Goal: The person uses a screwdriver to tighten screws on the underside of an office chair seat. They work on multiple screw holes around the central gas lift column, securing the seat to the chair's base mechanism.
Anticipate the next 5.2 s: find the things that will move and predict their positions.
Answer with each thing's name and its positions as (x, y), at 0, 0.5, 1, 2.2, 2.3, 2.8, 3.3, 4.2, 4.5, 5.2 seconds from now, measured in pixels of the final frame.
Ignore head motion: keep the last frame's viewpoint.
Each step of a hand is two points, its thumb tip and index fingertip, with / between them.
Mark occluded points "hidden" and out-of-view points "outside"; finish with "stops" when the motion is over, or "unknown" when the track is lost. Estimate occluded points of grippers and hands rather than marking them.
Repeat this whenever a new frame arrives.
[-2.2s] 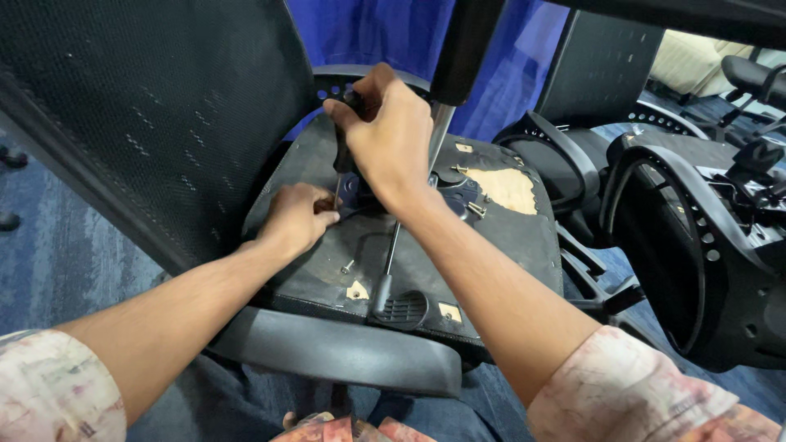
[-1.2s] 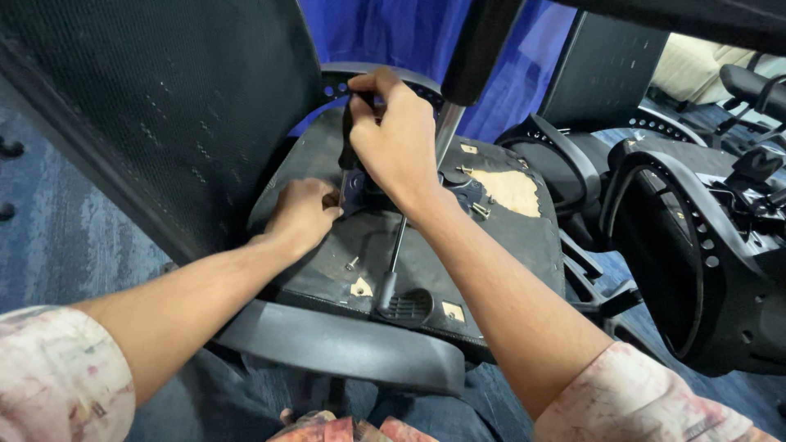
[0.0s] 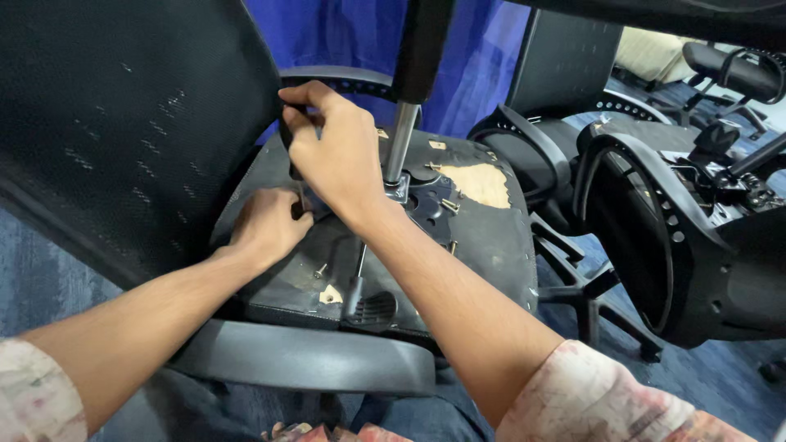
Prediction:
black-handled screwdriver: (293, 162) (298, 163) (301, 164) (309, 152) (308, 156) (299, 166) (304, 163) (298, 164) stops
right hand: (286, 106)/(281, 87) (290, 109)/(296, 92) (283, 108)/(309, 106) (307, 101)/(313, 88) (292, 108)/(314, 97) (281, 113)/(299, 104) (296, 107)/(304, 95) (288, 98)/(293, 78) (290, 115)/(304, 106) (289, 105)/(290, 87)

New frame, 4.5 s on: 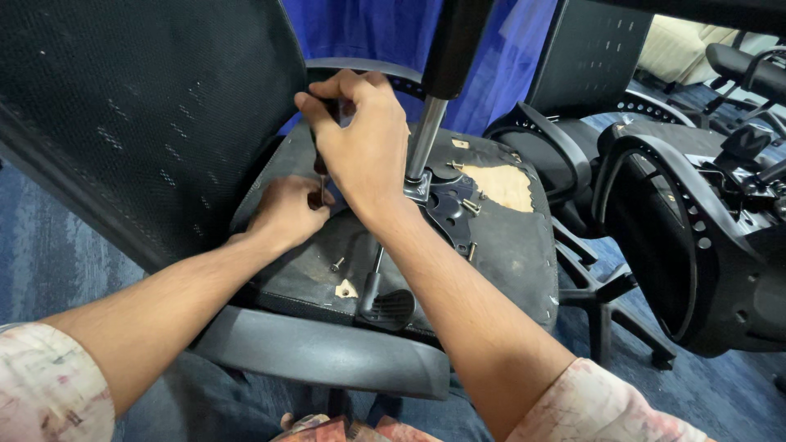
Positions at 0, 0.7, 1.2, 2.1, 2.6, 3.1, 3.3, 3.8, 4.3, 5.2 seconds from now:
black-handled screwdriver: (319, 157) (318, 158) (317, 156) (326, 150) (323, 153) (321, 157) (322, 158) (321, 158) (317, 129) (314, 151)
right hand: (310, 107)/(324, 99) (312, 97)/(312, 79) (305, 104)/(317, 88) (321, 96)/(340, 87) (315, 101)/(329, 95) (316, 100)/(325, 94) (322, 92)/(323, 77) (326, 97)/(327, 76) (291, 111)/(310, 96) (290, 101)/(313, 82)

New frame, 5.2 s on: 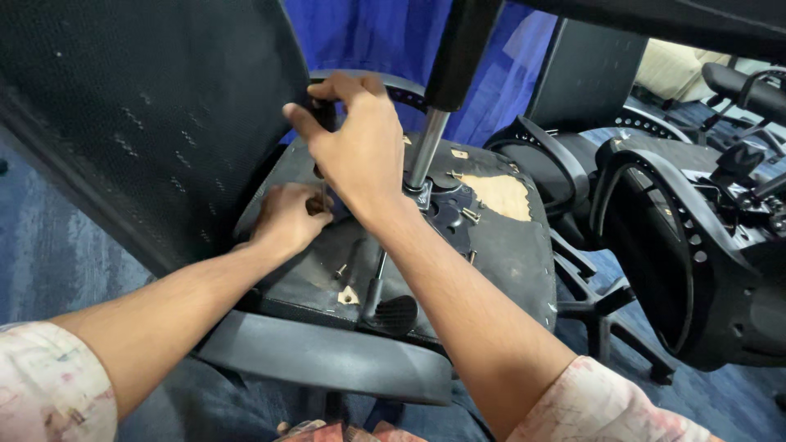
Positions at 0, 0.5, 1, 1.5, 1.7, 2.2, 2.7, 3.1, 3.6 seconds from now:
right hand: (297, 111)/(319, 93) (311, 106)/(326, 98) (313, 98)/(313, 75) (330, 96)/(339, 68) (321, 97)/(329, 86) (305, 108)/(324, 91) (308, 105)/(323, 96) (320, 99)/(334, 85) (315, 104)/(322, 90)

